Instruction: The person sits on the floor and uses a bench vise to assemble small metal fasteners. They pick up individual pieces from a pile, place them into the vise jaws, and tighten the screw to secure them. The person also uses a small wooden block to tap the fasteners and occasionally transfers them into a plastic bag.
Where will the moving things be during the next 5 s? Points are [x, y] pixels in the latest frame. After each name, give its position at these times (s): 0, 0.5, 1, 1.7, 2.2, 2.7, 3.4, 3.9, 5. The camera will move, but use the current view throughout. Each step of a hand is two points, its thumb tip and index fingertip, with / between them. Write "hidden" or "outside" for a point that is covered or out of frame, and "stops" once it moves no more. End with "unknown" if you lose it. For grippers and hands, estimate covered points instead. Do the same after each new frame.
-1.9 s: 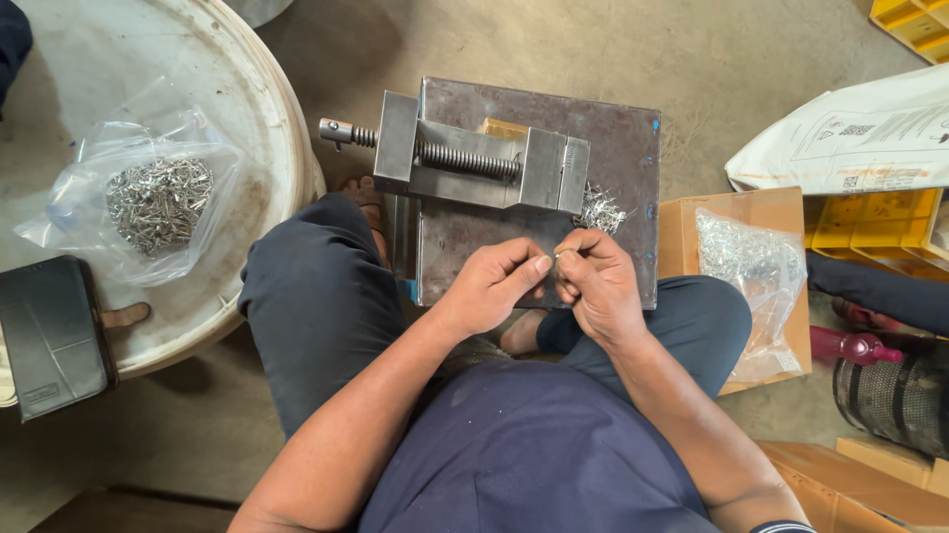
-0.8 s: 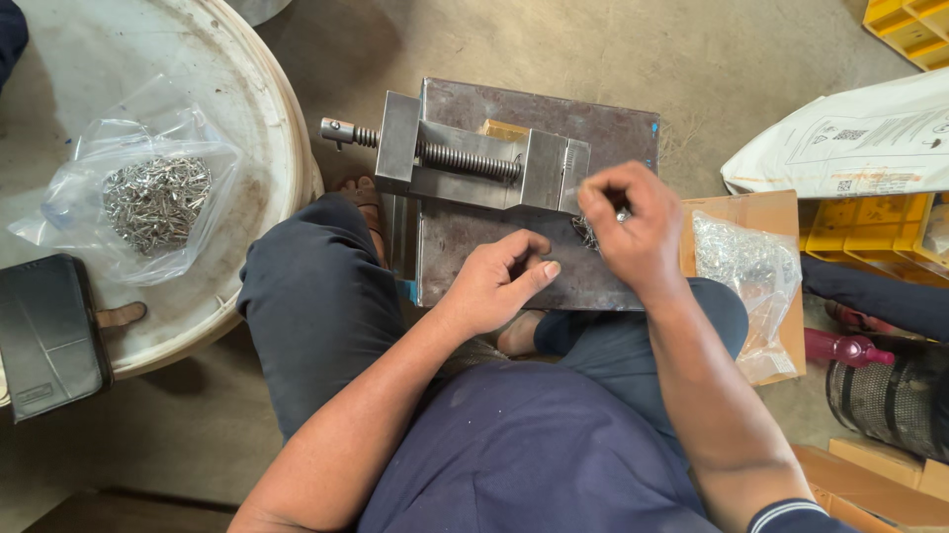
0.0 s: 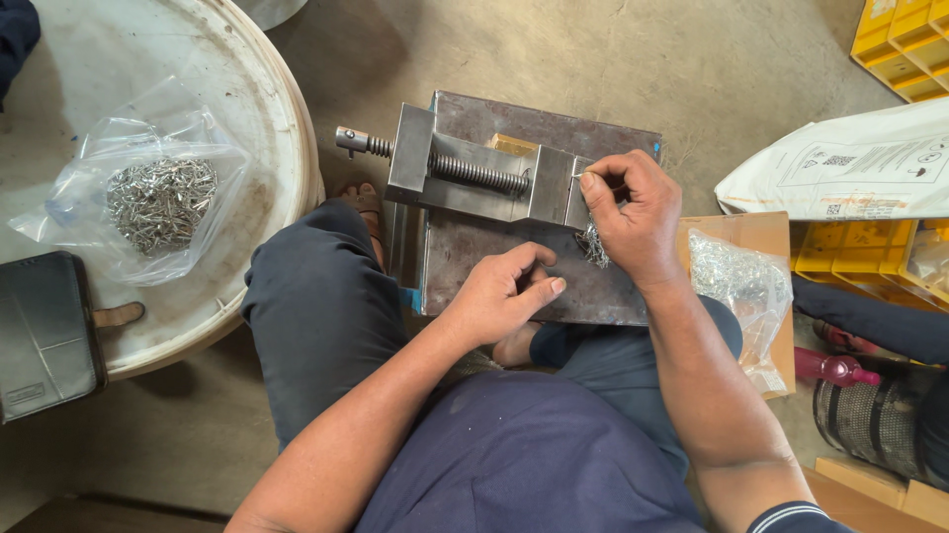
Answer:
small metal pin: hidden hidden hidden [615, 250] [608, 254] [594, 268] [585, 174] hidden hidden
left hand: [558, 287]/[551, 266] [559, 286]/[553, 266] [552, 282]/[547, 262] [587, 291]/[572, 270] [596, 282]/[586, 261] [576, 269]/[582, 291] [590, 272]/[571, 275] [574, 259]/[566, 254] [591, 274]/[588, 265]
right hand: [586, 173]/[593, 174] [582, 170]/[590, 169] [623, 212]/[627, 201] [613, 254]/[623, 253] [611, 256]/[617, 255] [604, 262]/[609, 259] [597, 178]/[599, 170] [614, 261]/[617, 249] [599, 262]/[596, 260]

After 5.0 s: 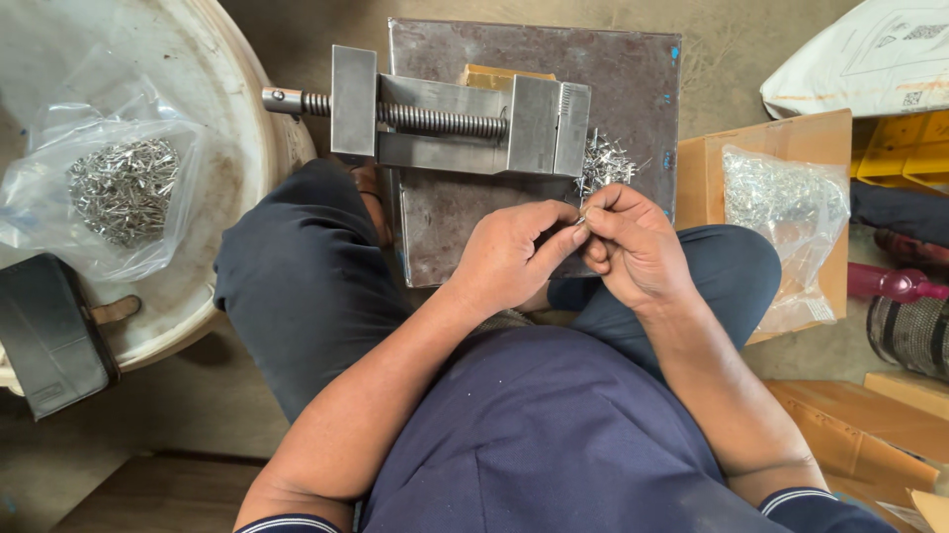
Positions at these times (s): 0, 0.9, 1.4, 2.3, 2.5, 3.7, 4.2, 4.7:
small metal pin: [581, 221] [572, 195] [544, 119] hidden hidden hidden hidden hidden
small metal pin: hidden hidden hidden hidden [555, 219] [558, 131] hidden hidden
left hand: [582, 232]/[580, 221] [552, 212]/[560, 223] [559, 209]/[559, 205] [543, 195]/[542, 204] [546, 194]/[544, 199] [560, 210]/[556, 217] stops
right hand: [598, 212]/[594, 210] [583, 198]/[586, 191] [564, 116]/[566, 106] [552, 230]/[559, 229] [559, 229]/[562, 219] [570, 128]/[575, 121] [610, 142]/[613, 129] [584, 204]/[591, 196]

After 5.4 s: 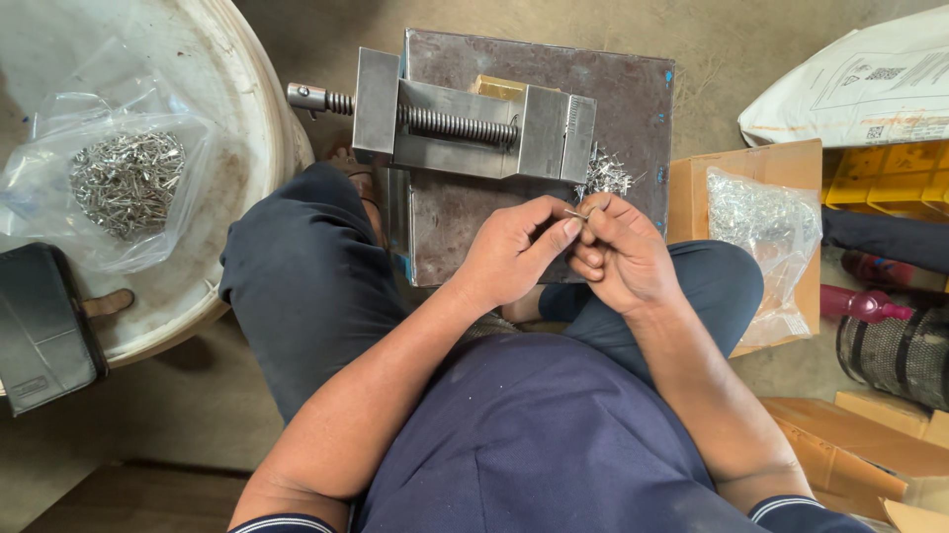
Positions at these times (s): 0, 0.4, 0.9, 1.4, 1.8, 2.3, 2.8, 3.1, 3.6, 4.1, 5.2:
small metal pin: [577, 216] [573, 222] [581, 130] [577, 124] hidden hidden hidden hidden hidden hidden hidden
small metal pin: hidden hidden hidden hidden hidden [538, 226] [563, 230] [580, 232] [576, 218] [579, 138] hidden
left hand: [572, 226]/[576, 221] [563, 218]/[568, 236] [567, 216]/[562, 225] [567, 216]/[561, 225] [552, 205]/[547, 219] [515, 185]/[519, 202] [534, 192]/[530, 211] [571, 229]/[576, 227] [557, 214]/[562, 234] [577, 233]/[570, 213] [555, 215]/[547, 216]
right hand: [606, 214]/[594, 216] [586, 227]/[584, 222] [595, 129]/[604, 125] [591, 136]/[594, 124] [601, 208]/[605, 201] [544, 232]/[548, 221] [545, 239]/[550, 232] [596, 230]/[590, 236] [583, 220]/[593, 215] [592, 138]/[599, 133] [586, 229]/[590, 220]

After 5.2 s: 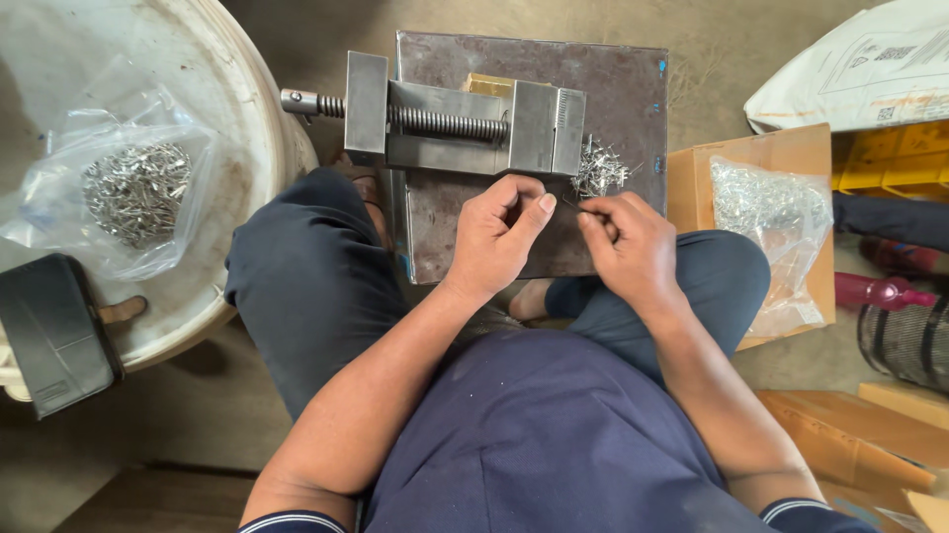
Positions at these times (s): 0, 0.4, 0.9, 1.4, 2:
small metal pin: [574, 207] [564, 224] [568, 220] [573, 223] [579, 214]
left hand: [549, 202]/[543, 204] [555, 209]/[547, 206] [559, 213]/[552, 206] [571, 233]/[568, 230] [576, 232]/[569, 227]
right hand: [584, 216]/[587, 207] [571, 241]/[573, 231] [572, 222]/[577, 216] [575, 217]/[584, 217] [587, 206]/[595, 206]

